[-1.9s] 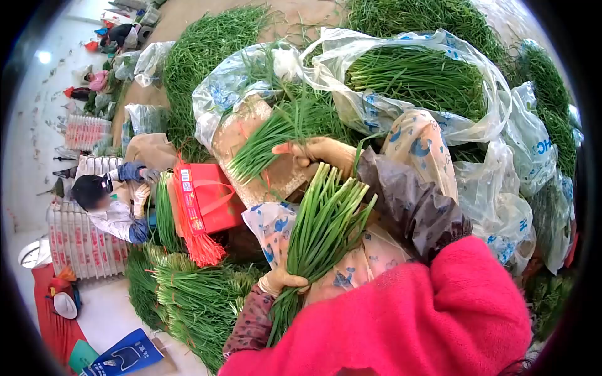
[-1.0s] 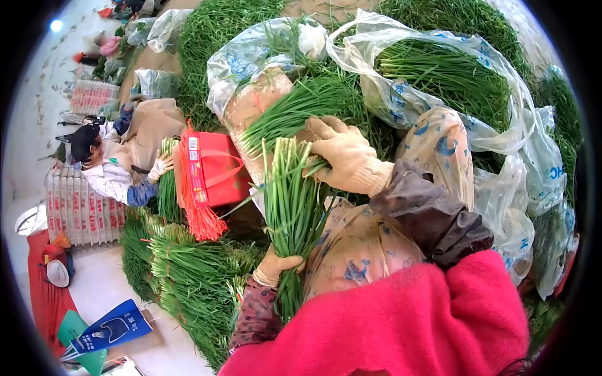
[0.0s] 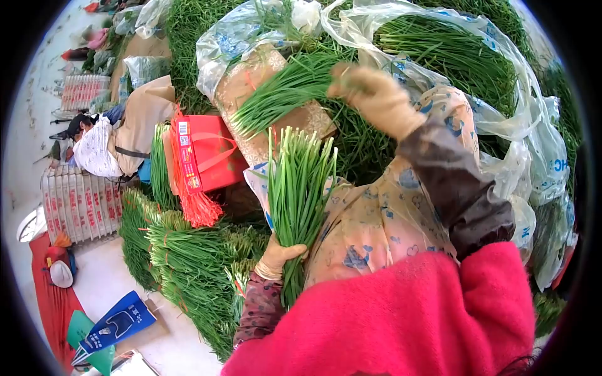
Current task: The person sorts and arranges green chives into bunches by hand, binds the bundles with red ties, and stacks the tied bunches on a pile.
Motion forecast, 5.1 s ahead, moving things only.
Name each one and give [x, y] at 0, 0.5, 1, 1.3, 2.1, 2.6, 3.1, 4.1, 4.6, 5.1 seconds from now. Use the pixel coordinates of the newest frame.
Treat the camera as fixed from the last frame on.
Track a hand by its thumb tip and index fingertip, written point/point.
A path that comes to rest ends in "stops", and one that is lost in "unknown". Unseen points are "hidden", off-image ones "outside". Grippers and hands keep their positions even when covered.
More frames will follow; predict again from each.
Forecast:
thick bunch of green chives: [298, 199] [307, 201] [307, 193] [305, 177] [302, 184] [277, 194] [281, 185] [280, 206] [288, 208] [289, 208]
left hand: [305, 246]/[305, 228] [310, 249]/[300, 216] [297, 242]/[284, 204] [299, 227]/[277, 192] [279, 226]/[271, 198] [252, 234]/[254, 203] [265, 230]/[251, 200] [286, 254]/[284, 230] [295, 252]/[290, 231] [287, 258]/[294, 234]
right hand: [345, 91]/[335, 88] [330, 162]/[317, 143] [343, 135]/[339, 109] [316, 218]/[302, 218] [350, 128]/[344, 114] [392, 97]/[395, 99] [308, 113]/[306, 119] [304, 98]/[310, 90] [304, 169]/[294, 137] [325, 101]/[313, 87]

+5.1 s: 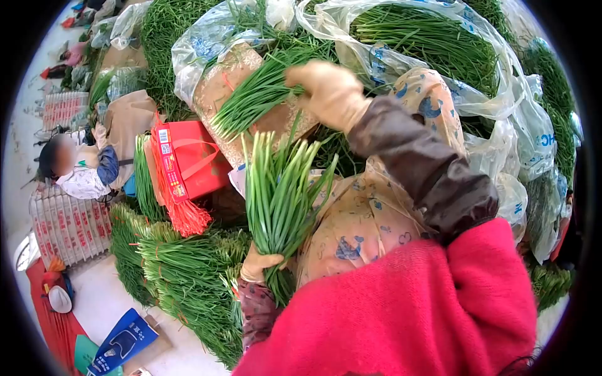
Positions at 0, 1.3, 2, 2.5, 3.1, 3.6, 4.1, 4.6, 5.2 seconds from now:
thick bunch of green chives: [277, 207] [267, 194] [295, 149] [255, 126] [235, 159] [210, 185] [238, 170] [247, 91] [270, 79]
left hand: [281, 258]/[285, 234] [291, 247]/[287, 211] [317, 225]/[308, 191] [212, 227]/[188, 116] [214, 135]/[221, 122] [168, 192]/[162, 175] [242, 162]/[241, 154] [292, 149]/[276, 135] [264, 128]/[236, 94]
right hand: [305, 94]/[292, 81] [288, 128]/[260, 113] [285, 41]/[275, 20] [199, 66]/[182, 51] [267, 155]/[236, 100] [297, 92]/[291, 67] [283, 179]/[257, 150] [247, 100]/[239, 99] [261, 113]/[244, 99]

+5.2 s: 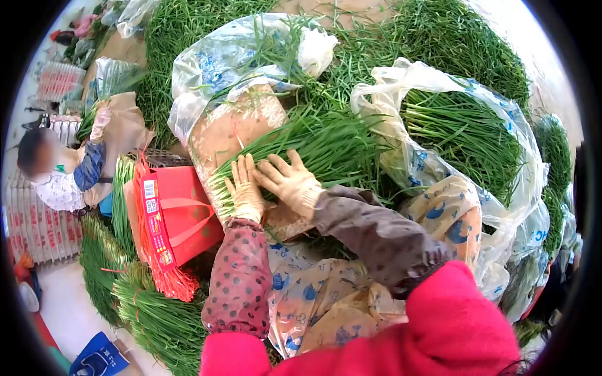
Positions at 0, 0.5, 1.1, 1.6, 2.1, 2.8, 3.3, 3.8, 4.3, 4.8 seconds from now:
thick bunch of green chives: [296, 155] [283, 166] stops
right hand: [277, 194]/[259, 172] [316, 168]/[320, 151] [306, 164]/[306, 155] [299, 179]/[284, 171] [292, 176]/[287, 167] [282, 156]/[289, 151] [355, 145]/[342, 145] [245, 234]/[227, 220] [267, 181]/[260, 160] [265, 182]/[258, 159]

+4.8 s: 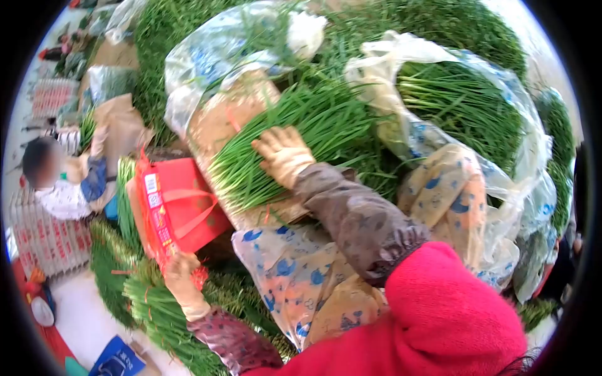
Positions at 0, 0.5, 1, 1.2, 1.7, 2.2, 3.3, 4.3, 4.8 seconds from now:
thin bunch of green chives: hidden hidden hidden [463, 101] [495, 97] [531, 189] [228, 239] [316, 285] [336, 296]
left hand: [184, 259]/[184, 255] [288, 223]/[269, 192] [383, 198]/[386, 162] [374, 207]/[376, 173] [358, 224]/[356, 193] [422, 280]/[426, 244] [287, 227]/[270, 207] [319, 283]/[331, 261] [337, 326]/[341, 301]
right hand: [264, 164]/[254, 142] [364, 123]/[350, 98] [418, 95]/[406, 74] [429, 102]/[426, 99] [468, 75]/[466, 59] [466, 286]/[471, 304] [294, 258]/[254, 224] [367, 350]/[350, 337] [372, 250]/[324, 233]

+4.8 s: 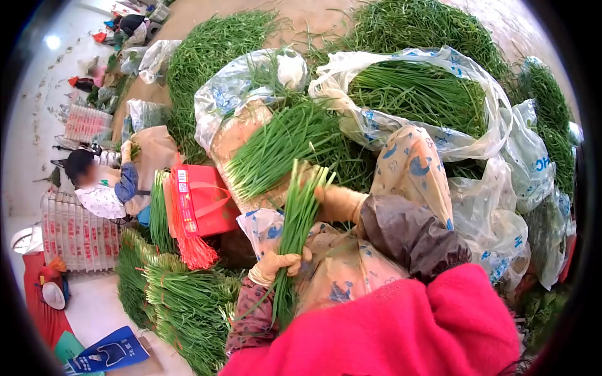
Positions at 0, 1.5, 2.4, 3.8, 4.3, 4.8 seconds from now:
thin bunch of green chives: [296, 230] [309, 236] [270, 112] hidden hidden hidden
left hand: [296, 255]/[305, 242] [308, 267]/[317, 248] [317, 222]/[301, 190] [330, 228]/[330, 212] [338, 226]/[337, 211] [341, 209]/[342, 194]
right hand: [315, 185]/[291, 188] [327, 153]/[327, 145] [243, 93]/[246, 73] [377, 87]/[384, 63] [358, 87]/[363, 73] [374, 74]/[376, 66]

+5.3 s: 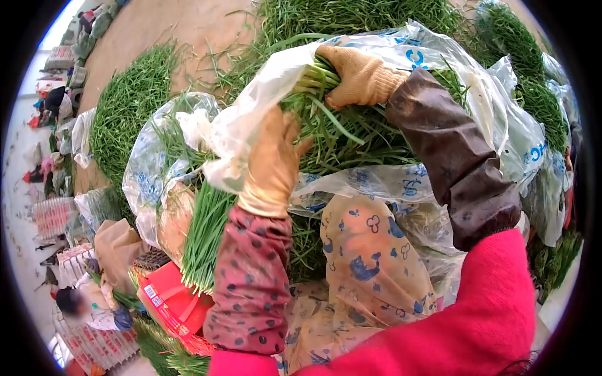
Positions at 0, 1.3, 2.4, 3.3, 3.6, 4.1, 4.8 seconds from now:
leafy bunch of green chives: [367, 94] [395, 95] [430, 30] [201, 353] [208, 323] [182, 313] [170, 313]
left hand: [275, 107]/[278, 108] [288, 114]/[287, 98] [252, 258]/[258, 239] [192, 372]/[197, 331] [198, 329]/[182, 298] [256, 328]/[229, 310] [237, 315]/[199, 300]
right hand: [328, 102]/[307, 69] [401, 68]/[381, 64] outside outside [294, 315]/[282, 291] [213, 359]/[190, 323] [189, 321]/[173, 312]

